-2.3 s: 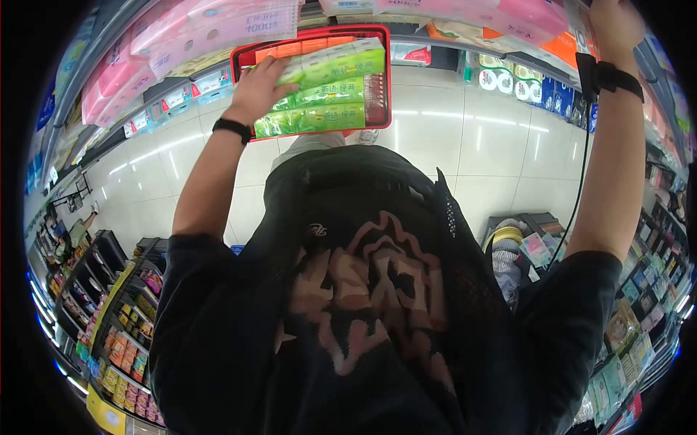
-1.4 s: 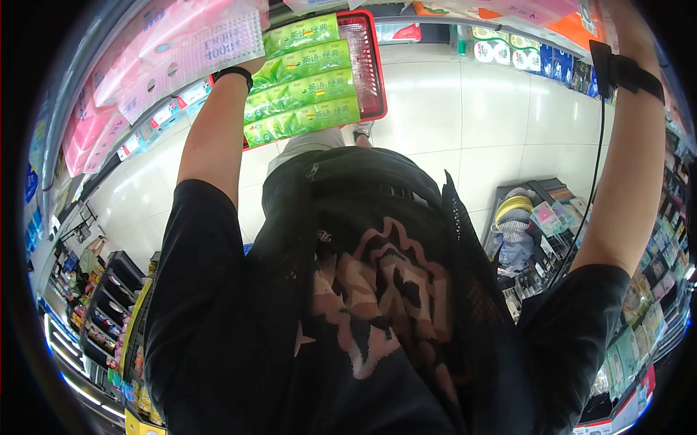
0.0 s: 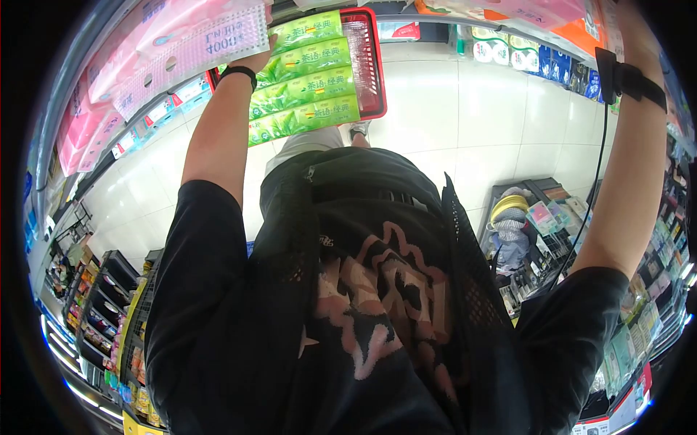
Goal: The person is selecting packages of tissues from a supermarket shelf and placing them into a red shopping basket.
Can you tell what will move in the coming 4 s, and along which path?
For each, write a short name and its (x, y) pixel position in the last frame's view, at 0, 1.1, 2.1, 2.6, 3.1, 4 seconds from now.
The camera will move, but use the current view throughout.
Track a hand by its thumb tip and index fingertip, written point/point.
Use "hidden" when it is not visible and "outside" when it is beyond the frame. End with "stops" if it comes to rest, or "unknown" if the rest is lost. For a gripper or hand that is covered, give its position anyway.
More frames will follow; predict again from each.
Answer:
left hand: (278, 34)/(267, 23) (290, 31)/(273, 21) (291, 34)/(279, 20) (307, 35)/(297, 15) (309, 34)/(298, 15) (310, 27)/(303, 16)

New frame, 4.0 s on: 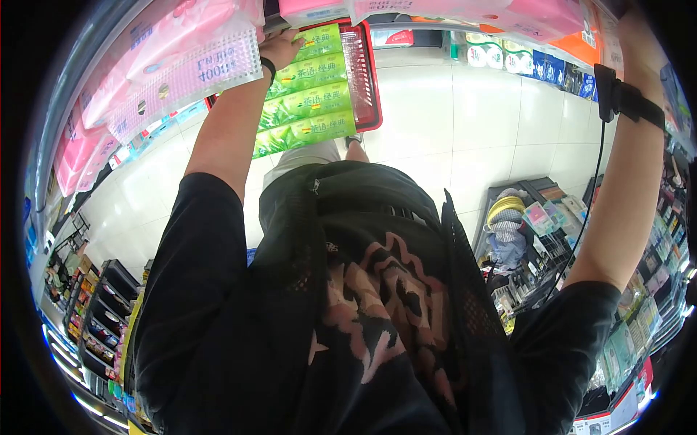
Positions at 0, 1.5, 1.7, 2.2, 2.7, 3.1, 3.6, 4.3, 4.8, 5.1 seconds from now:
long green tissue pack: (292, 47) (288, 44) (290, 48) (280, 54) stops
left hand: (303, 40)/(296, 28) (321, 38)/(308, 20) (281, 47)/(267, 36) (264, 53)/(248, 45) (262, 54)/(245, 42) (253, 56)/(236, 41) (250, 54)/(233, 42) (253, 48)/(236, 40) (282, 67)/(266, 42) (281, 69)/(265, 44)

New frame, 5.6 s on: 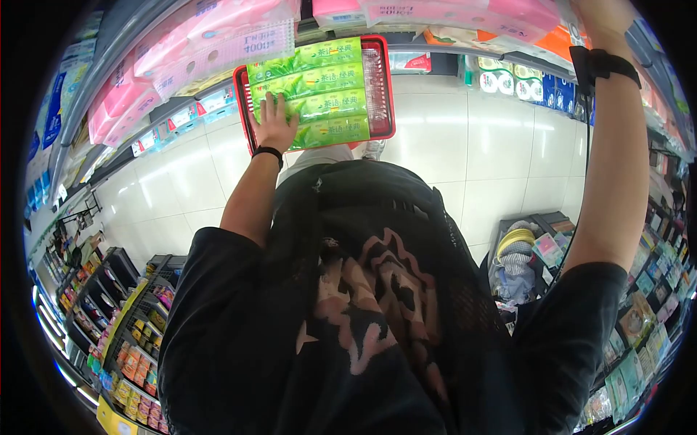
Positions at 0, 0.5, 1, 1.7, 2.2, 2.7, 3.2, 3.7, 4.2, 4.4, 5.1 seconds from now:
long green tissue pack: hidden hidden hidden hidden (296, 68) (314, 139) stops
left hand: (295, 114)/(279, 92) (307, 125)/(304, 91) unknown

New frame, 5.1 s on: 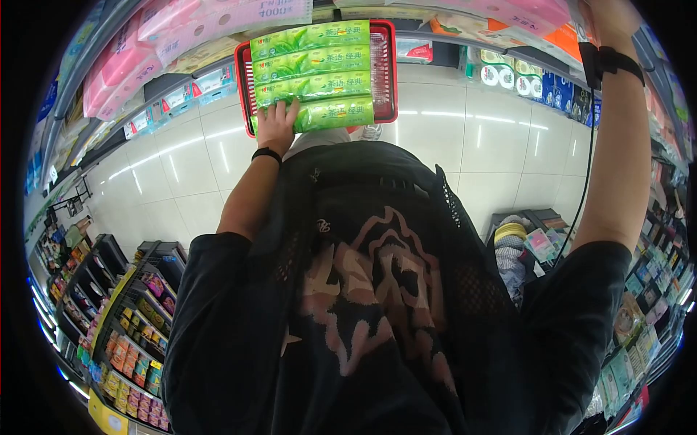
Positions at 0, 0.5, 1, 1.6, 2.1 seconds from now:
left hand: (285, 119)/(296, 99) (286, 118)/(295, 100) (288, 120)/(296, 101) (361, 114)/(365, 85) (363, 113)/(368, 88)

